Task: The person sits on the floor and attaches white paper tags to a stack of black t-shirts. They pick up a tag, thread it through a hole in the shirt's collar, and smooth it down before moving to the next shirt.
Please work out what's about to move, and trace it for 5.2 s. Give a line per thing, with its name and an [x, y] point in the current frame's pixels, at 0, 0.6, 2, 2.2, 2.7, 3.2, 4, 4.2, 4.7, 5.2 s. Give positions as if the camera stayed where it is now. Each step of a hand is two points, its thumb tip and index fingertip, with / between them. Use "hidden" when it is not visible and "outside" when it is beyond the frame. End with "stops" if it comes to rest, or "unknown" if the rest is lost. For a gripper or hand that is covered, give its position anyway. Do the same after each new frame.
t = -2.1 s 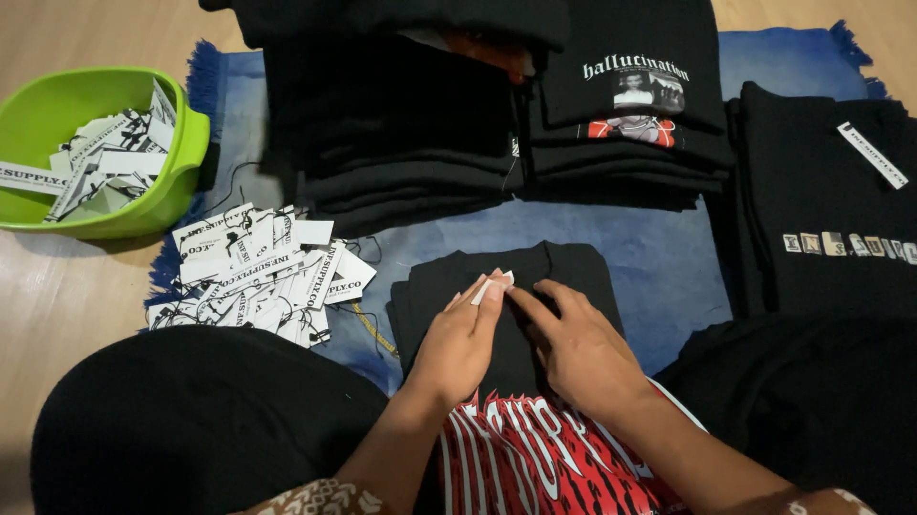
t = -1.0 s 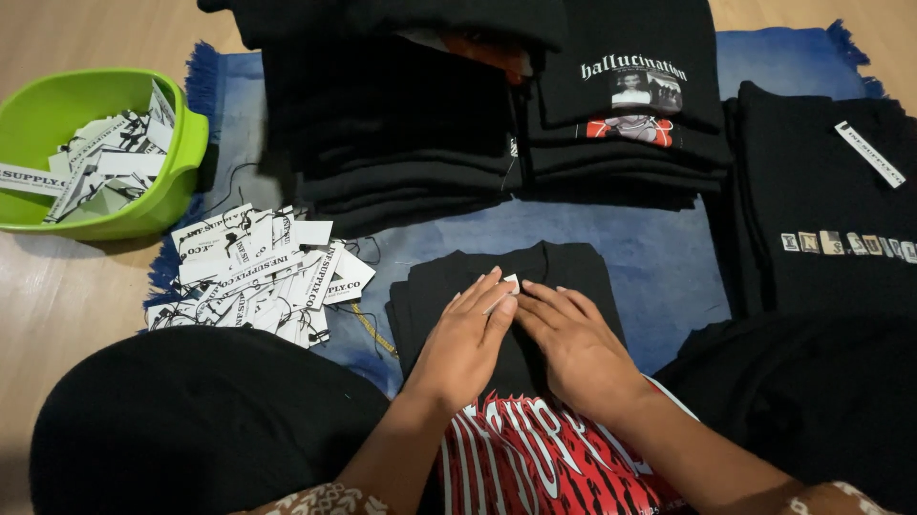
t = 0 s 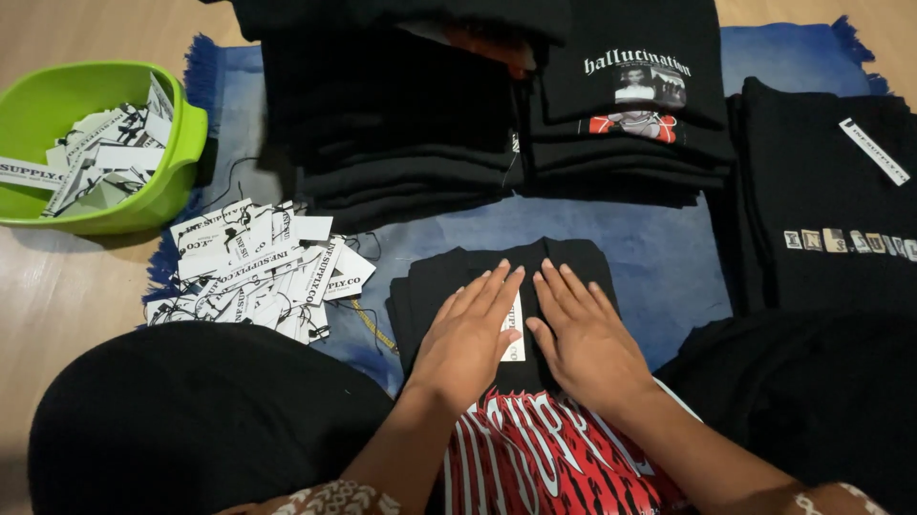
black t-shirt with red and white lettering: [526, 386] [526, 386] [532, 383] [532, 383] [538, 353] [530, 355] stops
white paper tag: [513, 322] [513, 322] [510, 317] [510, 317] [518, 280] stops
left hand: [515, 327]/[517, 268] [423, 288]/[397, 264] [430, 295]/[393, 294] [430, 295]/[398, 293] [435, 259]/[400, 240] [520, 328]/[510, 278] [518, 337]/[515, 275] [523, 338]/[468, 267] [511, 294]/[454, 249] [499, 291]/[464, 239]
right hand: [531, 322]/[539, 277] [591, 288]/[608, 268] [584, 297]/[613, 290] [586, 297]/[618, 296] [606, 261]/[619, 257] [564, 321]/[581, 309] [602, 297]/[597, 252] [540, 334]/[536, 281] [551, 287]/[571, 245] [550, 286]/[568, 243]

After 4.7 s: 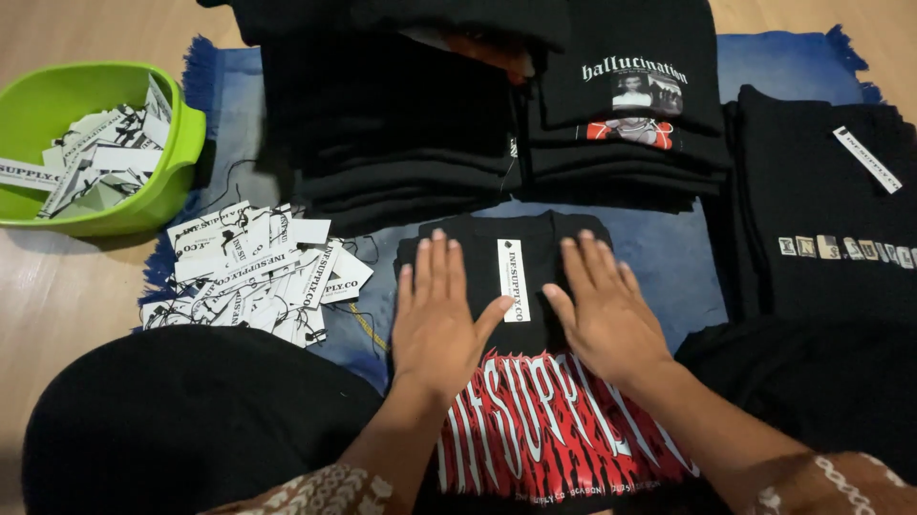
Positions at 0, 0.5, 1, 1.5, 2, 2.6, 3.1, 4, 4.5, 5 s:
white paper tag: [513, 280] [513, 280] [513, 280] [518, 277] [510, 252] [514, 256] [513, 256] [515, 275] stops
left hand: [511, 293]/[454, 247] [499, 290]/[464, 238] [538, 326]/[497, 252] [535, 320]/[515, 267] [500, 275]/[510, 265] [498, 276]/[511, 268] [500, 274]/[510, 266] [492, 289]/[481, 252] [488, 292]/[456, 252] [479, 282]/[439, 267]
right hand: [550, 286]/[571, 245] [550, 285]/[567, 243] [556, 299]/[536, 262] [558, 300]/[551, 297] [570, 316]/[526, 254] [563, 308]/[522, 266] [569, 316]/[523, 268] [549, 297]/[553, 256] [552, 299]/[584, 253] [587, 296]/[597, 271]

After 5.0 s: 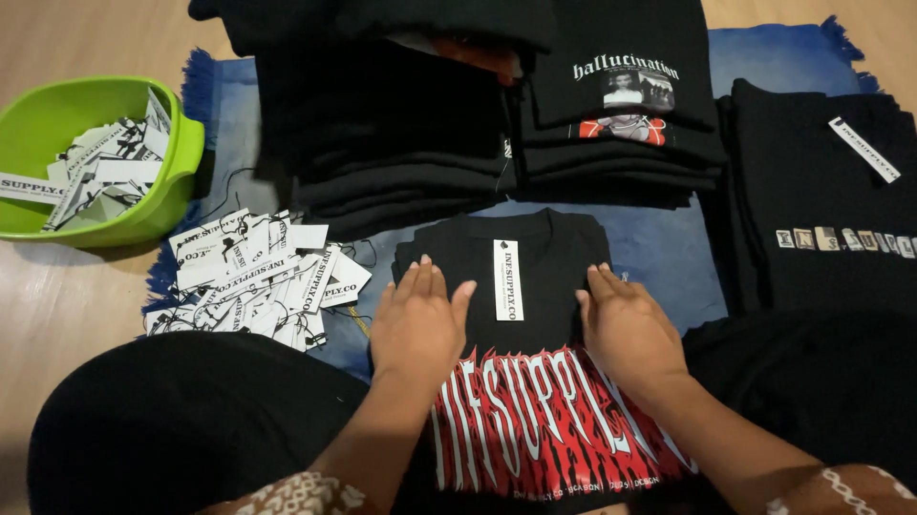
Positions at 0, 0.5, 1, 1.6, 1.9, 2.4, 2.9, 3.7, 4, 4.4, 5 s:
white paper tag: [507, 280] [509, 277] [510, 279] [509, 279] [511, 278] [507, 262] [508, 267] [509, 277] [511, 267] [504, 257] [506, 254]
left hand: [473, 286]/[434, 272] [433, 289]/[397, 273] [437, 290]/[417, 290] [439, 282]/[421, 278] [456, 288]/[414, 292] [429, 265]/[411, 265] [427, 272]/[400, 280] [532, 327]/[504, 237] [514, 292]/[499, 241] [504, 271]/[496, 244] [500, 267]/[496, 245]
right hand: [582, 298]/[592, 272] [601, 292]/[624, 285] [594, 296]/[614, 279] [598, 284]/[612, 270] [582, 279]/[609, 270] [595, 263]/[607, 254] [597, 283]/[626, 292] [553, 297]/[530, 251] [566, 311]/[530, 255] [557, 305]/[519, 256] [553, 307]/[516, 264]

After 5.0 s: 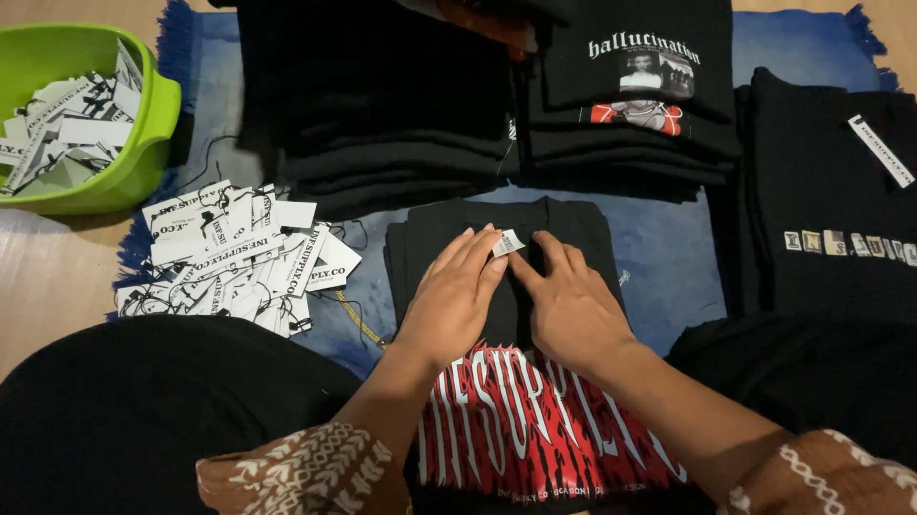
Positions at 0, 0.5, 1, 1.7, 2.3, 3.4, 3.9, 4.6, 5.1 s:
black t-shirt with red and white lettering: [517, 349] [517, 349] [517, 349] [517, 349] [519, 350] [525, 348] [527, 344] [533, 339] [538, 332]
white paper tag: [507, 245] [514, 266] [511, 270] [511, 270] [508, 273] [511, 269] [515, 266] [523, 261] [525, 254]
left hand: [502, 260]/[497, 235] [517, 270]/[516, 255] [480, 246]/[476, 213] [459, 276]/[414, 248] [432, 317]/[388, 297] [454, 291]/[440, 261] [446, 293]/[445, 267] [453, 291]/[448, 272] [454, 300]/[448, 273]
right hand: [552, 302]/[516, 254] [566, 319]/[518, 261] [562, 267]/[561, 219] [570, 290]/[592, 253] [596, 301]/[628, 293] [595, 304]/[593, 286] [604, 313]/[588, 269] [603, 325]/[587, 293] [612, 324]/[592, 278]

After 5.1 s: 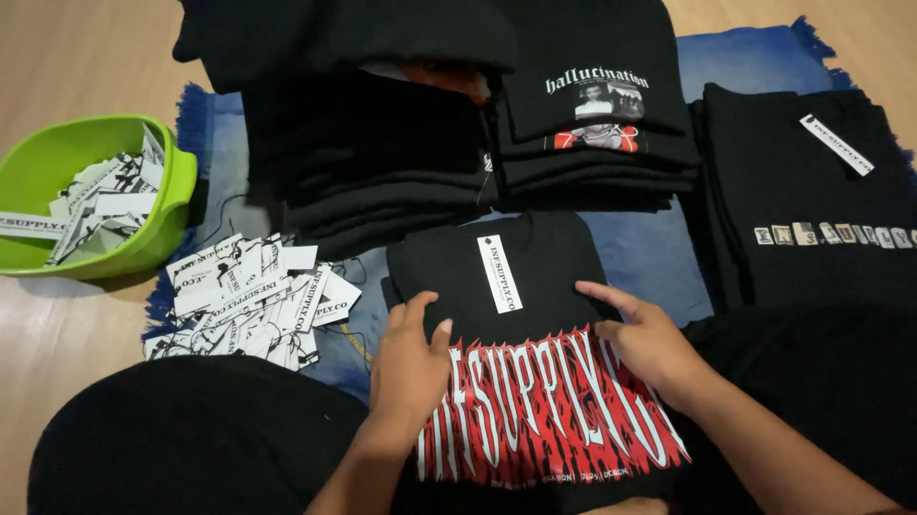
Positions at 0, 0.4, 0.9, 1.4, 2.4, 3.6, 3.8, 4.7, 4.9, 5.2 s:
black t-shirt with red and white lettering: [519, 345] [513, 341] [515, 343] [562, 339] [856, 223] [845, 210] stops
white paper tag: [499, 273] [495, 269] [499, 273] [537, 263] [831, 147] stops
black t-shirt with small chest logo: hidden hidden hidden [538, 373] [538, 373] [538, 373] [538, 373] [538, 373] [520, 377] [520, 375]
left hand: [443, 323]/[436, 299] [424, 316]/[412, 289] [415, 302]/[393, 287] [465, 295]/[474, 276] [762, 191]/[774, 151] [655, 287]/[626, 259] [616, 300]/[589, 268] [467, 322]/[447, 278] [445, 324]/[404, 312] [442, 323]/[416, 325]
right hand: [591, 332]/[570, 290] [607, 306]/[581, 275] [600, 294]/[595, 281] [660, 293]/[632, 270] outside [757, 254]/[740, 236] [682, 281]/[667, 261] [557, 330]/[561, 278] [581, 314]/[608, 279] [577, 308]/[615, 312]

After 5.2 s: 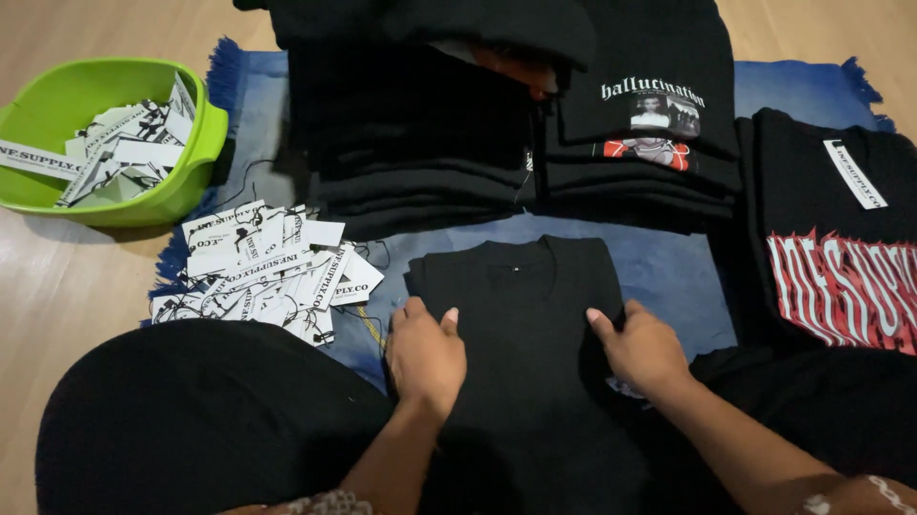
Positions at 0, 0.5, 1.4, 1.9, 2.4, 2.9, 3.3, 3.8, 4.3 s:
white paper tag: hidden hidden hidden hidden [358, 265] [427, 345] [427, 347] [428, 347] hidden
left hand: [449, 314]/[421, 312] [459, 317]/[413, 275] [431, 313]/[383, 315] [438, 334]/[389, 325] [494, 320]/[492, 308] [535, 333]/[543, 340] [548, 341]/[533, 345] [537, 362]/[524, 368] [495, 298]/[490, 304]
right hand: [585, 315]/[621, 323] [594, 312]/[623, 310] [563, 355]/[574, 300] [567, 363]/[574, 305] [567, 364]/[572, 310] [530, 372]/[519, 338] [547, 360]/[529, 360] [567, 345]/[546, 348] [597, 327]/[579, 328]

